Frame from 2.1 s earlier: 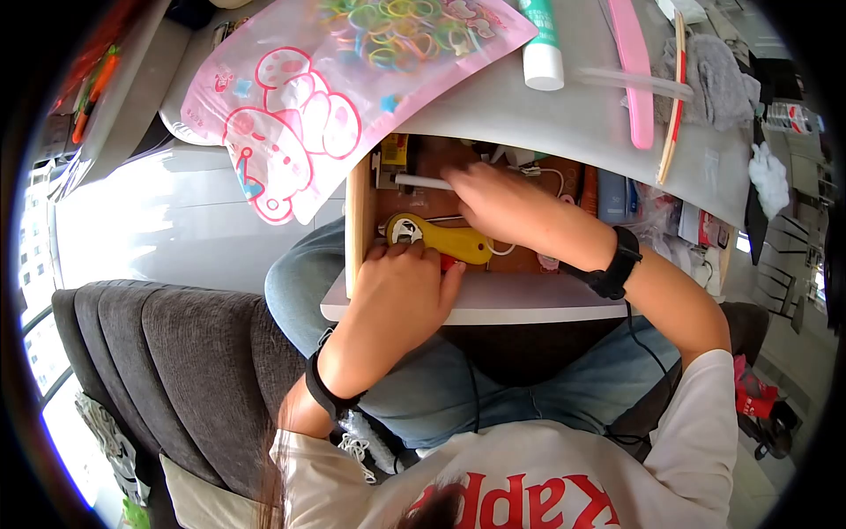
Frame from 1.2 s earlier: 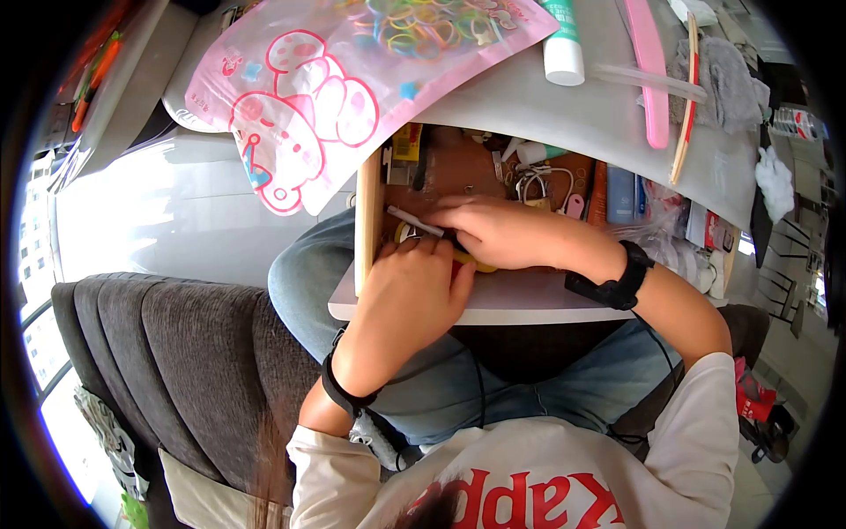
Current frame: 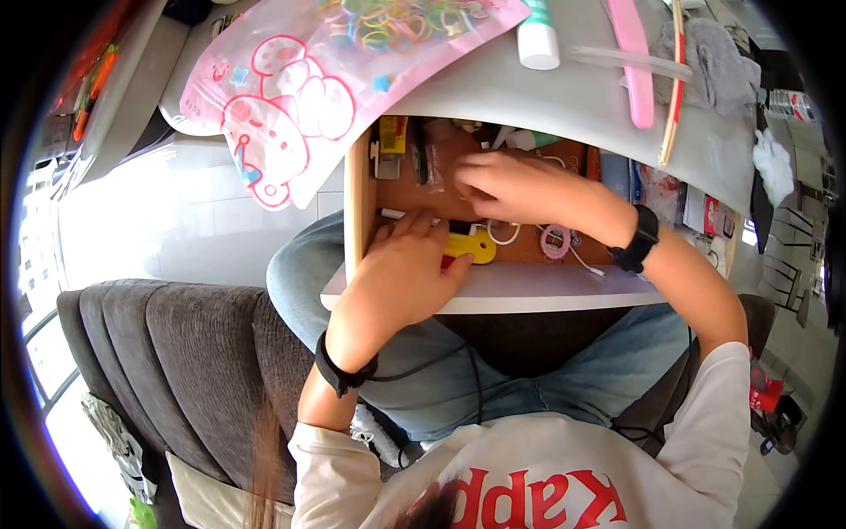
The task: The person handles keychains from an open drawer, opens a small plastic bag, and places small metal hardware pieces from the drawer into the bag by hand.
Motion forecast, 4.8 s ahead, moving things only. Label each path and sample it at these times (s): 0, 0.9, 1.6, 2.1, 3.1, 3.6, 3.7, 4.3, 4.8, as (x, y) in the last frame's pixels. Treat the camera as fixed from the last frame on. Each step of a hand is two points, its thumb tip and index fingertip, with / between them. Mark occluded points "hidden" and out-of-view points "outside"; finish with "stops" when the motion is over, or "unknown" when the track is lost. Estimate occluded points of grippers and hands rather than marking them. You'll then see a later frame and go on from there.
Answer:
white marker with black cap: (430, 221) (433, 197) (413, 191) (389, 169) stops
keychain bunch with figurines and keys: hidden (458, 123) (455, 122) (541, 200) (624, 262) (677, 304) (665, 307) (685, 379) (674, 369)
left hand: (458, 258)/(437, 225) (457, 232)/(440, 200) (469, 238)/(470, 210) (464, 217)/(470, 190) (523, 237)/(549, 201) (617, 305)/(627, 291) (608, 309)/(607, 282) (684, 404)/(696, 357) (647, 370)/(680, 337)
right hand: (480, 203)/(484, 195) (495, 197)/(488, 184) (454, 137)/(445, 96) (527, 160)/(515, 183) (677, 295)/(655, 241) (723, 307)/(717, 248) (701, 312)/(692, 263) (643, 386)/(653, 368) (669, 377)/(667, 374)

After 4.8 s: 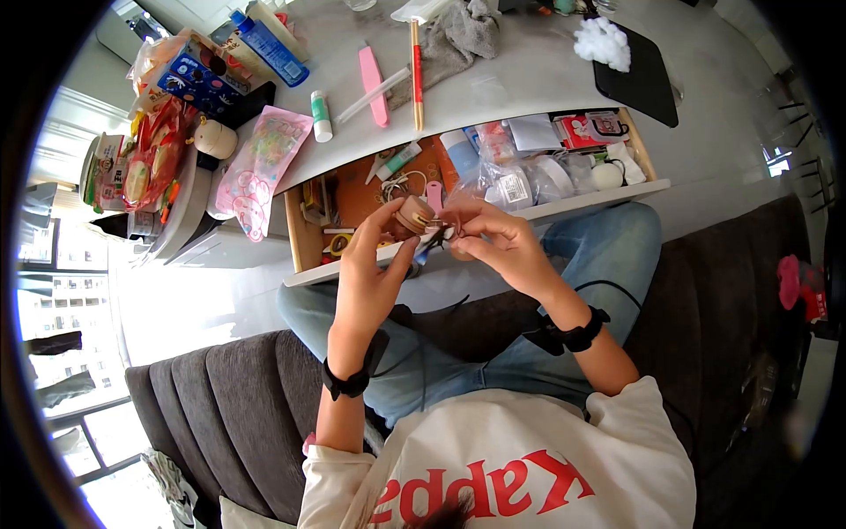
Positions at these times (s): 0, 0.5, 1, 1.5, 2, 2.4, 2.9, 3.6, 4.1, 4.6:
keychain bunch with figurines and keys: (430, 227) (455, 237) (443, 248) (431, 245) (442, 256) (448, 256) (450, 252) (452, 270) (455, 273) (516, 236)
left hand: (410, 239)/(400, 201) (416, 252)/(412, 222) (377, 239)/(425, 228) (371, 241)/(419, 230) (388, 251)/(432, 236) (368, 250)/(428, 244) (358, 239)/(418, 237) (379, 241)/(429, 240) (390, 260)/(444, 247) (493, 231)/(502, 214)
right hand: (461, 245)/(455, 243) (487, 221)/(471, 233) (482, 229)/(454, 222) (467, 253)/(451, 240) (465, 268)/(462, 251) (477, 274)/(479, 232) (486, 270)/(482, 224) (469, 280)/(458, 257) (471, 294)/(464, 271) (521, 238)/(509, 216)

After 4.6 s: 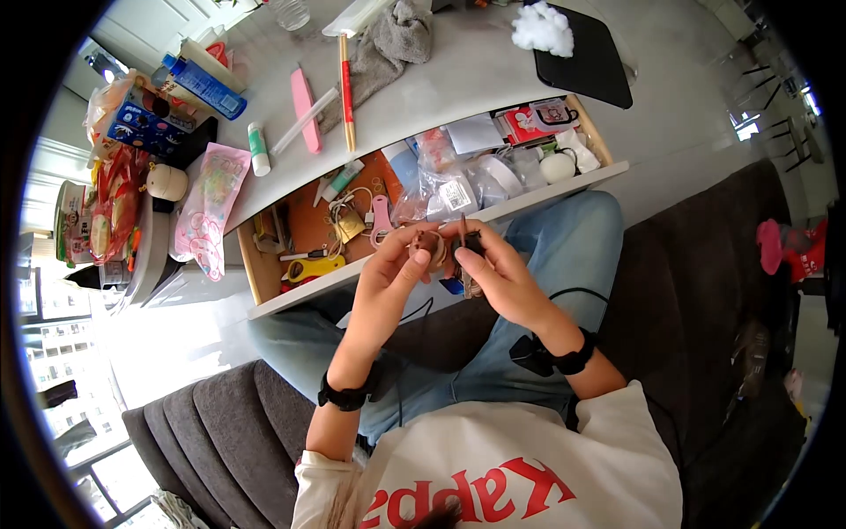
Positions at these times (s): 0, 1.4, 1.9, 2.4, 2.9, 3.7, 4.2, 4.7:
keychain bunch with figurines and keys: (449, 254) (418, 249) (448, 118) (456, 40) (485, 54) stops
small clear zip bag: hidden hidden hidden hidden (416, 96) (344, 257) (335, 269) (340, 286)
left hand: (423, 254)/(434, 232) (416, 277)/(420, 262) (358, 273)/(358, 235) (332, 222)/(333, 213) (335, 228)/(340, 216) (345, 286)/(333, 274) (347, 282)/(337, 277) (341, 303)/(341, 309)
right hand: (454, 256)/(441, 234) (387, 226)/(392, 196) (397, 109)/(402, 83) (439, 51)/(447, 27) (426, 91)/(412, 81) (367, 245)/(357, 239) (350, 274)/(345, 268) (349, 306)/(349, 295)

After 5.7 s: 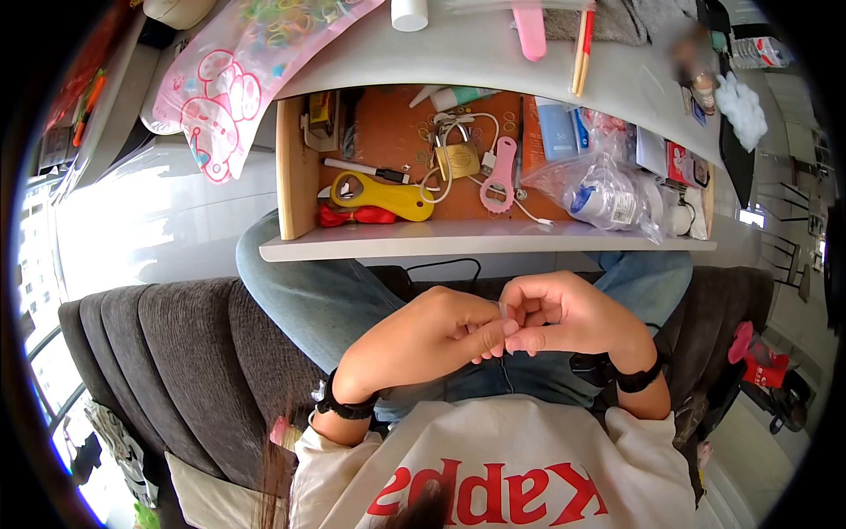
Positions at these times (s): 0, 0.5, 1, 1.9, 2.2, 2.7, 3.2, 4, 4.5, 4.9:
small clear zip bag: (505, 317) (499, 321) (491, 321) (508, 322) (532, 317) (541, 326) (568, 321) (588, 287) (511, 196) (494, 174)
long clear plastic bag: hidden hidden hidden hidden hidden hidden hidden (719, 242) (694, 219) (743, 251)
left hand: (514, 330)/(497, 346) (503, 323)/(484, 334) (492, 332)/(474, 335) (511, 347)/(499, 344) (530, 341)/(522, 336) (546, 342)/(543, 338) (566, 335)/(607, 300) (599, 301)/(632, 269) (544, 217)/(550, 156) (522, 202)/(517, 148)
right hand: (511, 344)/(507, 333) (509, 337)/(499, 325) (498, 341)/(491, 337) (518, 347)/(524, 344) (545, 349)/(554, 344) (557, 341)/(570, 339) (581, 334)/(592, 331) (653, 291)/(659, 288) (683, 206)/(689, 205) (777, 251)/(771, 247)

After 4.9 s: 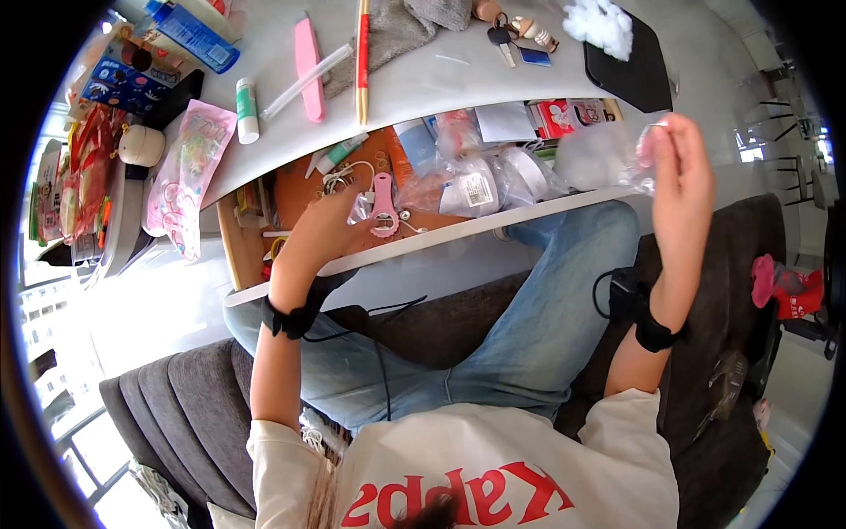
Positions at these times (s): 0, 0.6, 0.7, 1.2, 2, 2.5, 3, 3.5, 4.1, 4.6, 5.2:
long clear plastic bag: (605, 159) (512, 305) (388, 386) (338, 334) (351, 365) (372, 365) (430, 368) (438, 367) (456, 365) (447, 357) (434, 346)
metal key ring: hidden hidden hidden hidden hidden hidden hidden hidden (329, 137) (329, 137) (297, 165)
left hand: (373, 222)/(362, 182) (410, 348)/(342, 207) (425, 409)/(315, 280) (377, 343)/(353, 293) (384, 364)/(430, 319) (413, 357)/(456, 326) (413, 340)/(450, 310) (416, 344)/(450, 311) (425, 342)/(457, 309) unknown
right hand: (659, 130)/(653, 132) (619, 310)/(659, 261) (434, 400)/(489, 339) (339, 348)/(345, 324) (263, 397)/(275, 406) (294, 377)/(278, 348) (366, 184)/(354, 171) (349, 149)/(344, 136) (364, 142)/(362, 136) (367, 141)/(361, 136) (290, 173)/(278, 161)

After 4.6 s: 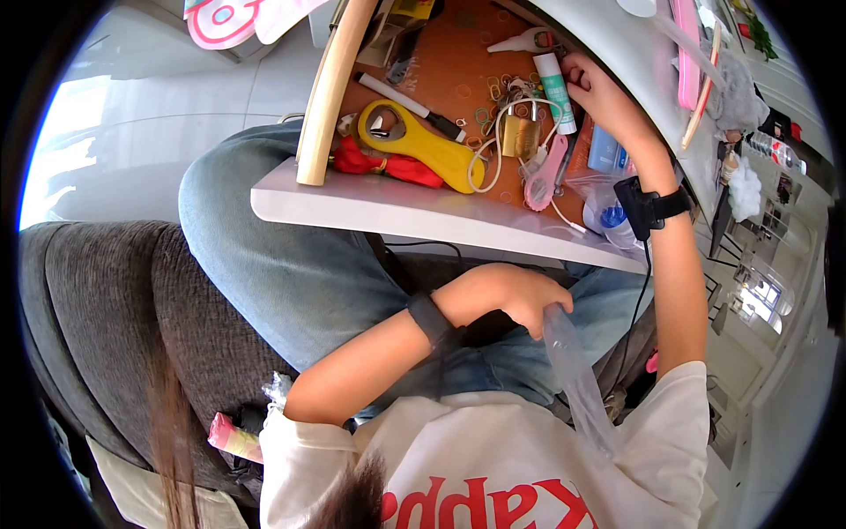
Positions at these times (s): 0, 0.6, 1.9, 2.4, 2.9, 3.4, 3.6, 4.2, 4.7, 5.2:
long clear plastic bag: (581, 379) (592, 373) (523, 253) (555, 249) (586, 292) (629, 313) (684, 335) (644, 315) (629, 310) (630, 305)
metal key ring: (543, 40) (488, 30) (653, 242) (703, 333) (657, 309) (620, 350) (607, 363) (575, 391) (586, 365) hidden
right hand: (566, 83)/(565, 73) (490, 34)/(485, 3) (673, 260)/(658, 258) (715, 356)/(692, 353) (668, 341)/(652, 322) (660, 408)/(668, 399) (723, 398)/(742, 396) (600, 400)/(606, 396) (604, 372)/(617, 358) (588, 374)/(585, 366)

